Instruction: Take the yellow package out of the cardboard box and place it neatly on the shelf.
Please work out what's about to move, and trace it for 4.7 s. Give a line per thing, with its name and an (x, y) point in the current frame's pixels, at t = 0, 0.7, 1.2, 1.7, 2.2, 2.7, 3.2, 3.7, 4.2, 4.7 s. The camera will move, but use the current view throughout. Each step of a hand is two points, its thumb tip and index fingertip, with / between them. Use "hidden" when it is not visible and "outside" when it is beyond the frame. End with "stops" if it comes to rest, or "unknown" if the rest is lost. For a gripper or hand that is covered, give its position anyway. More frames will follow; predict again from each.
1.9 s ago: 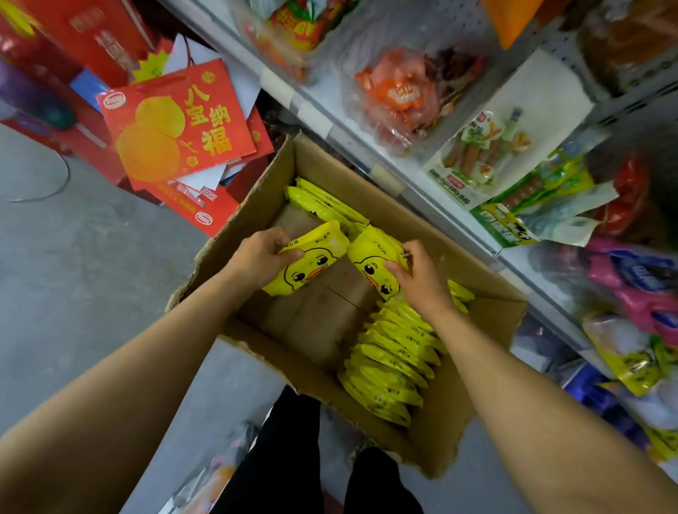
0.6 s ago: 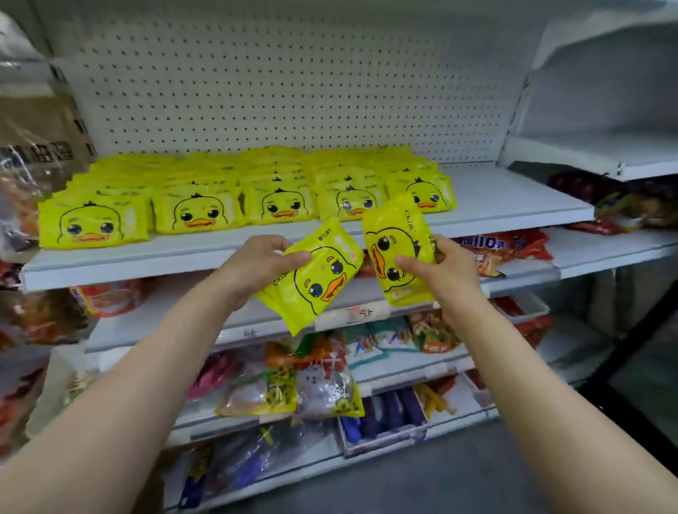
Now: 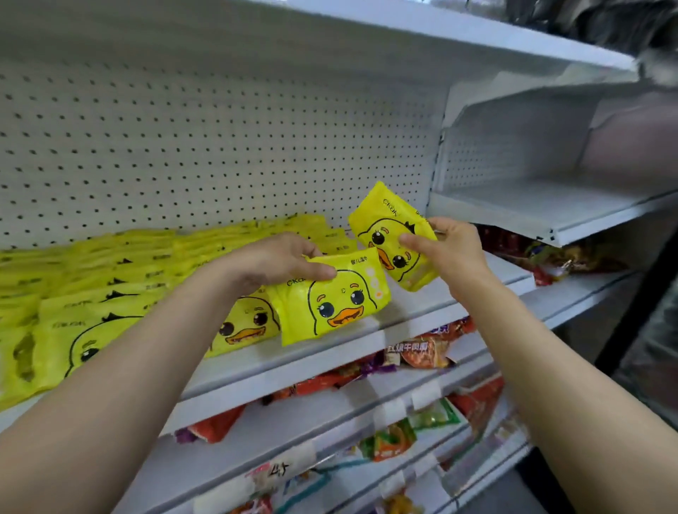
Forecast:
yellow duck wipes pack: (334, 296) (467, 207) (456, 202) (413, 198) (404, 199) (413, 187) (413, 187) (413, 187) (413, 187) hidden
yellow duck wipes pack: (393, 237) (424, 195) (428, 198) (414, 194) (411, 194) (402, 206) (369, 227) (364, 227) (371, 225) (406, 213)
left hand: (336, 272)/(321, 275) (396, 231)/(384, 228) (386, 225)/(373, 219) (359, 223)/(348, 217) (353, 221)/(345, 209) (352, 210)/(340, 208) (344, 227)/(329, 226) (343, 229)/(327, 225) (346, 225)/(325, 219) (309, 240)/(288, 212)
right hand: (399, 240)/(406, 233) (432, 198)/(436, 189) (430, 200)/(434, 189) (418, 196)/(422, 186) (415, 196)/(420, 185) (403, 207)/(404, 193) (368, 229)/(364, 218) (362, 225)/(352, 207) (364, 217)/(356, 201) (339, 221)/(322, 194)

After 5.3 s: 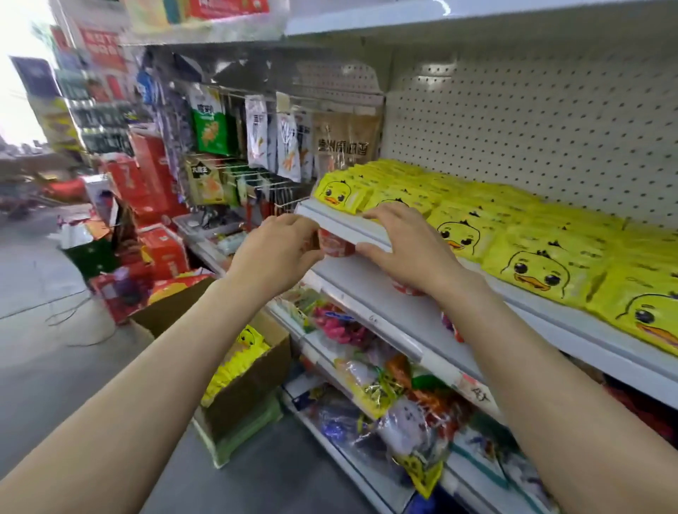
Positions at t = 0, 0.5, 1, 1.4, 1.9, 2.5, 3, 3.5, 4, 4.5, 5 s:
yellow duck wipes pack: hidden hidden hidden hidden hidden (225, 315) (219, 308) (209, 318) (208, 315) stops
yellow duck wipes pack: hidden (249, 339) (249, 339) (249, 339) (249, 339) (230, 345) (231, 336) (244, 337) (233, 334) (232, 329) (237, 329)
left hand: (321, 253)/(315, 224) (219, 223)/(216, 205) (203, 233)/(205, 225) (204, 285)/(209, 282) (216, 317)/(223, 308) (217, 312)/(221, 309) (216, 307)/(212, 304) (204, 319)/(201, 312) (205, 314)/(203, 310) (203, 309)/(199, 304) (204, 303)/(200, 303)
right hand: (358, 242)/(365, 213) (240, 222)/(246, 203) (222, 232)/(228, 224) (227, 294)/(236, 291) (232, 332)/(250, 323) (230, 339)/(234, 337) (232, 320)/(236, 323) (242, 321)/(246, 323) (232, 316)/(238, 322) (232, 313)/(235, 316) (238, 309)/(243, 299)

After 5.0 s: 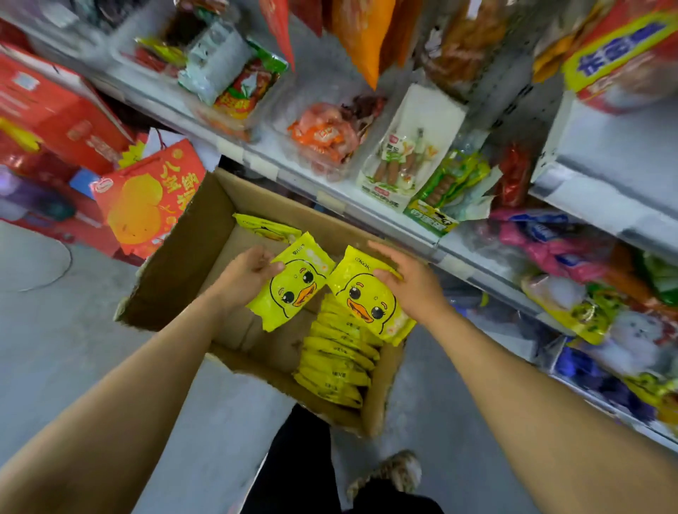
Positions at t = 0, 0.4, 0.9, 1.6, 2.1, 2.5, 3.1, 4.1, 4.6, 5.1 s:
yellow duck wipes pack: (291, 283) (488, 348) outside hidden hidden outside outside outside outside hidden
yellow duck wipes pack: (372, 296) (610, 375) hidden hidden hidden hidden hidden outside outside outside
left hand: (283, 266)/(273, 268) (498, 323)/(482, 324) outside unknown
right hand: (373, 272)/(368, 245) (666, 393)/(675, 345) unknown

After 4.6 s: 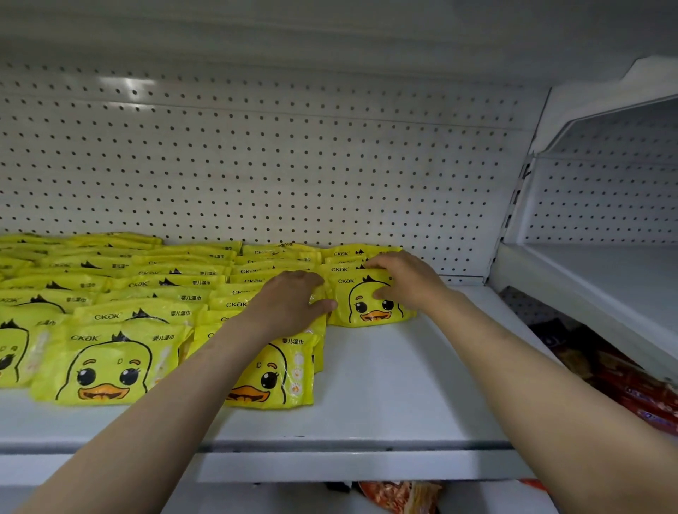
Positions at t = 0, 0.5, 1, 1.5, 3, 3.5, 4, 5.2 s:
yellow duck wipes pack: (371, 297) (371, 297) (381, 286) stops
left hand: (334, 300)/(322, 278) (336, 300)/(320, 281) (269, 292)/(254, 254) outside outside outside outside outside
right hand: (375, 294)/(365, 262) (380, 292)/(376, 260) (316, 270)/(328, 239) outside/(24, 377) outside outside outside outside

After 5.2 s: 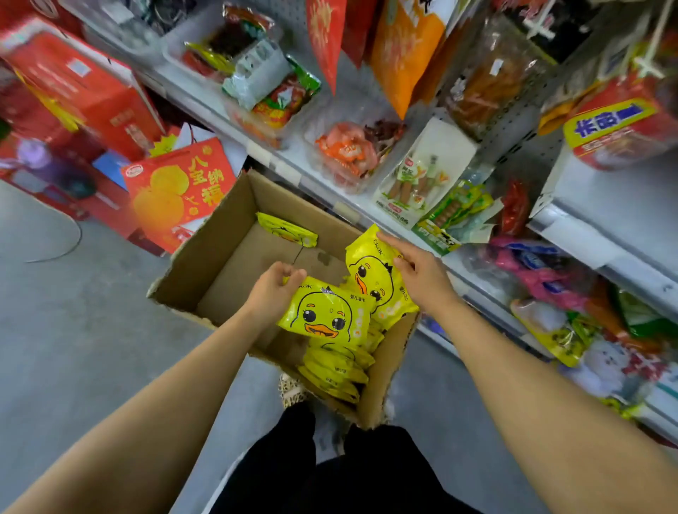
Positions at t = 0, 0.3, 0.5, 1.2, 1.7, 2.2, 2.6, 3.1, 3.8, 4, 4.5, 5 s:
yellow duck wipes pack: (326, 313) (387, 305) (486, 343) outside outside outside outside outside outside hidden hidden hidden
yellow duck wipes pack: (380, 276) (465, 275) (588, 313) hidden hidden hidden hidden hidden outside outside outside outside
left hand: (304, 271)/(298, 279) (376, 270)/(373, 273) (476, 328)/(459, 314) outside outside outside outside outside outside outside outside outside
right hand: (397, 259)/(377, 235) (473, 258)/(467, 251) (563, 319)/(592, 291) unknown

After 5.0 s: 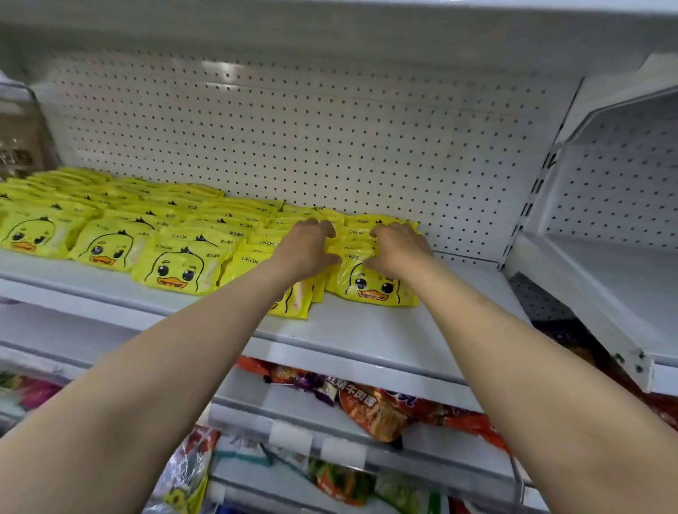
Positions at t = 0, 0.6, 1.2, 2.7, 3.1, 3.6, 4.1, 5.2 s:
left hand: (342, 261)/(332, 235) (21, 266)/outside outside outside outside outside outside outside
right hand: (364, 263)/(374, 235) (56, 247)/(80, 216) outside outside outside outside outside outside

